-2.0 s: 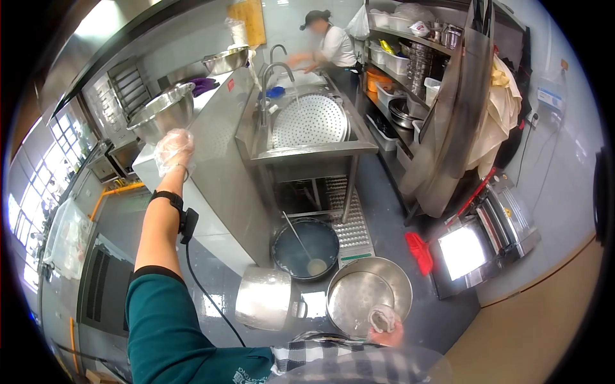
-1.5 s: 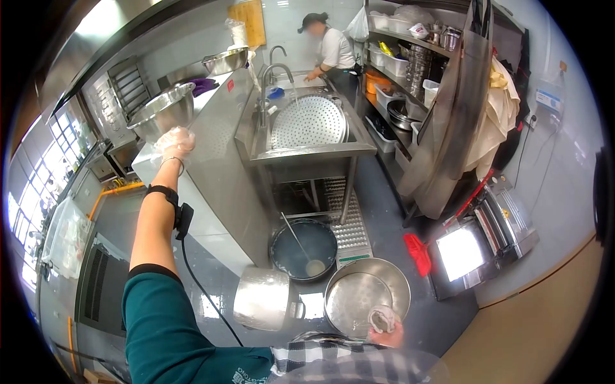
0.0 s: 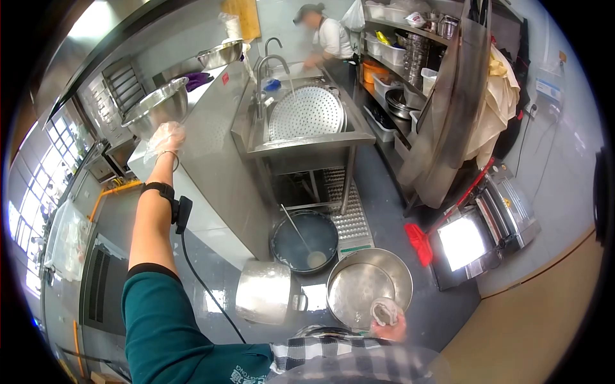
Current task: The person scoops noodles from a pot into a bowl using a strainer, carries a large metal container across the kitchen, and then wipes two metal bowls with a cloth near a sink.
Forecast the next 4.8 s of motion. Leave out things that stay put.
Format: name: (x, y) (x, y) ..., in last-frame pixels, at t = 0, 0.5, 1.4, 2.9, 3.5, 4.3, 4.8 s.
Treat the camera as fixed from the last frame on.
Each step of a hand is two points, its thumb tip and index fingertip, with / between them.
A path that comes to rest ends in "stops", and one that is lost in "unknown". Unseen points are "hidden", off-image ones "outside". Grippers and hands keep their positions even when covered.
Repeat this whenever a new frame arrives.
right hand: (379, 315)/(384, 304) (388, 312)/(387, 302) (396, 309)/(388, 301) (394, 309)/(388, 301) (393, 309)/(387, 302) (395, 309)/(385, 302) (384, 311)/(383, 302)

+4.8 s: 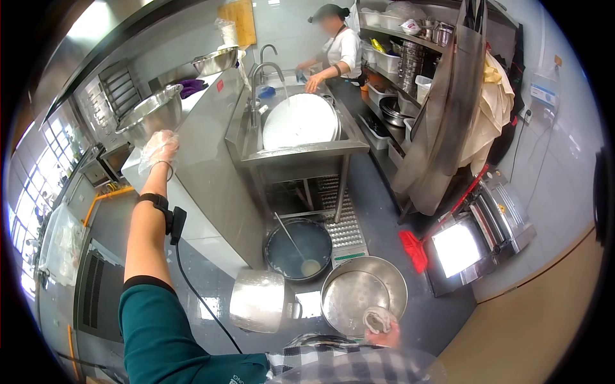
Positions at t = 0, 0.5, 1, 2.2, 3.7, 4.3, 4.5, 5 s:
right hand: (378, 320)/(377, 311) (373, 320)/(376, 312) (374, 319)/(376, 310) (388, 318)/(379, 310) (394, 317)/(387, 309) stops

